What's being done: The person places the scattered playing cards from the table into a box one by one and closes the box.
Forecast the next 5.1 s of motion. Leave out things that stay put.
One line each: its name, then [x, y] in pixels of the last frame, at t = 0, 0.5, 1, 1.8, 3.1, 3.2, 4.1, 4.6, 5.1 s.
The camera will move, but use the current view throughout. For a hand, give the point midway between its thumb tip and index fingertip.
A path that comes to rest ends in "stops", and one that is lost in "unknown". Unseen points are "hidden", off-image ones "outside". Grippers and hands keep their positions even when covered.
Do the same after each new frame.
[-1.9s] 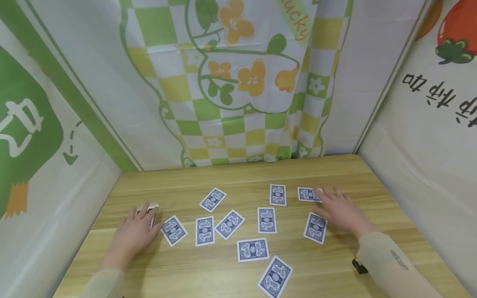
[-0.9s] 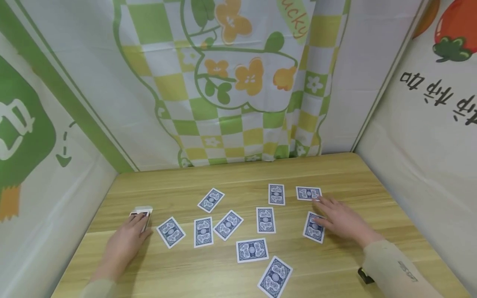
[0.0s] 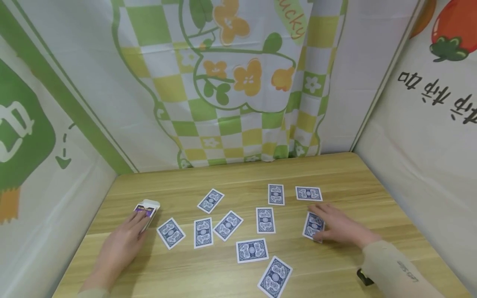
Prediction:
purple and white card box: [144, 216] [166, 199] [190, 193] [211, 197] [225, 205] [227, 205] [227, 207] stops
left hand: [145, 223] [167, 209] [186, 207] [204, 212] [214, 220] [214, 220] [217, 222] stops
right hand: [302, 219] [301, 219] [303, 220] [302, 218] [306, 226] [305, 226] [303, 226] [301, 227] [298, 210]

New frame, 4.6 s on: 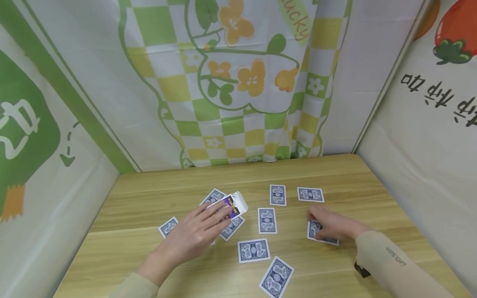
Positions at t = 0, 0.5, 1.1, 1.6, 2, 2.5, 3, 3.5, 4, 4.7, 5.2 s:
purple and white card box: [229, 208] [231, 209] [236, 209] [246, 206] [249, 203] [249, 202] [249, 201] [248, 202] [249, 203] [251, 206] [253, 205]
blue-backed playing card: [323, 233] [317, 219] [305, 210] [292, 200] [287, 192] [282, 185] [281, 187] [282, 191] [281, 194] [272, 197] [266, 199]
left hand: [218, 223] [221, 224] [226, 223] [236, 221] [239, 218] [241, 216] [243, 214] [241, 214] [242, 215] stops
right hand: [303, 227] [300, 211] [294, 197] [290, 188] [290, 185] [290, 184] [288, 189] [288, 189] [285, 190] [279, 194] [269, 202]

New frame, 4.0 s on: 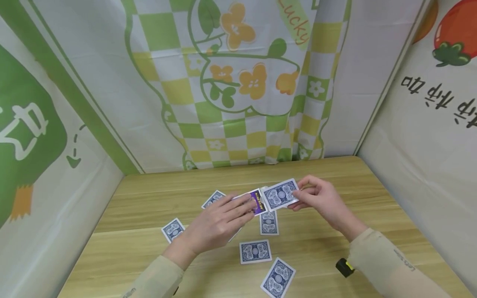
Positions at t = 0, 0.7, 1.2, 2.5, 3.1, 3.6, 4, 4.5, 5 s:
blue-backed playing card: [282, 195] [273, 198] [268, 200] hidden hidden hidden hidden hidden hidden
right hand: [286, 191] [280, 195] [270, 202] [267, 204] [269, 239] [273, 270] [272, 277] [275, 269] [278, 265]

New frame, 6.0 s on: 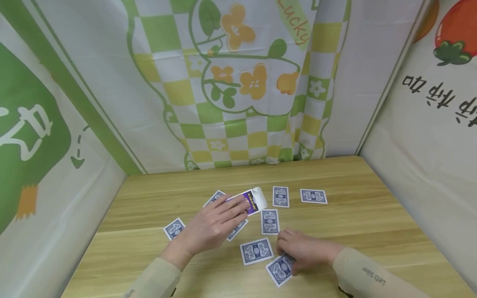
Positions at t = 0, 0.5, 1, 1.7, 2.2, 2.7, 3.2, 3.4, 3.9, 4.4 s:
purple and white card box: [244, 204] [243, 203] [242, 203] [240, 203] [241, 203] [245, 205] [248, 207] [249, 208] [251, 209] [252, 212]
blue-backed playing card: [283, 268] [283, 261] [286, 262] [288, 241] [291, 221] [292, 211] [286, 204] [285, 202] [283, 206] [280, 208]
left hand: [236, 216] [234, 216] [234, 216] [232, 216] [232, 216] [235, 217] [240, 220] [240, 221] [242, 222] [243, 223]
right hand: [280, 261] [276, 255] [279, 258] [279, 235] [283, 215] [284, 206] [282, 198] [281, 197] [278, 201] [275, 203]

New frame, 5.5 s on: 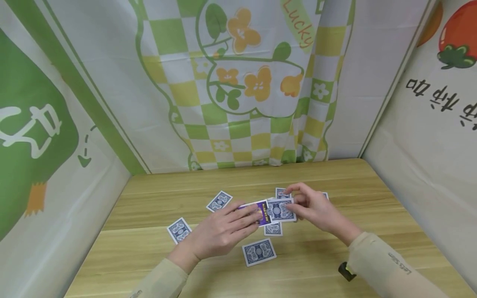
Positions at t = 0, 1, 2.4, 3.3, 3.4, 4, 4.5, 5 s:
purple and white card box: [256, 214] [256, 214] [258, 215] [254, 213] [252, 212] [240, 211] stops
left hand: [247, 226] [248, 225] [250, 227] [243, 224] [241, 223] [231, 223] [229, 223] [227, 222]
right hand: [278, 200] [277, 203] [272, 205] [270, 206] [270, 209] [262, 228] [253, 239] [251, 247]

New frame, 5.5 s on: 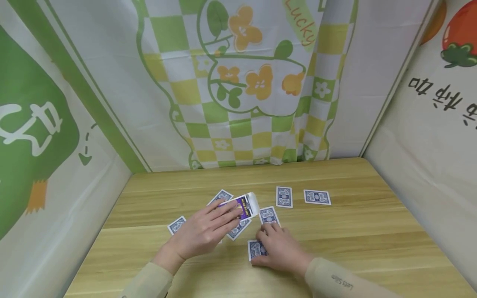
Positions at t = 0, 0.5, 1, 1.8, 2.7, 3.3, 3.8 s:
blue-backed playing card: [263, 251] [264, 250] [265, 248] [271, 243] [282, 236] [290, 228] [293, 225]
right hand: [248, 247] [249, 249] [249, 250] [255, 249] [279, 239] [287, 230] [290, 226]

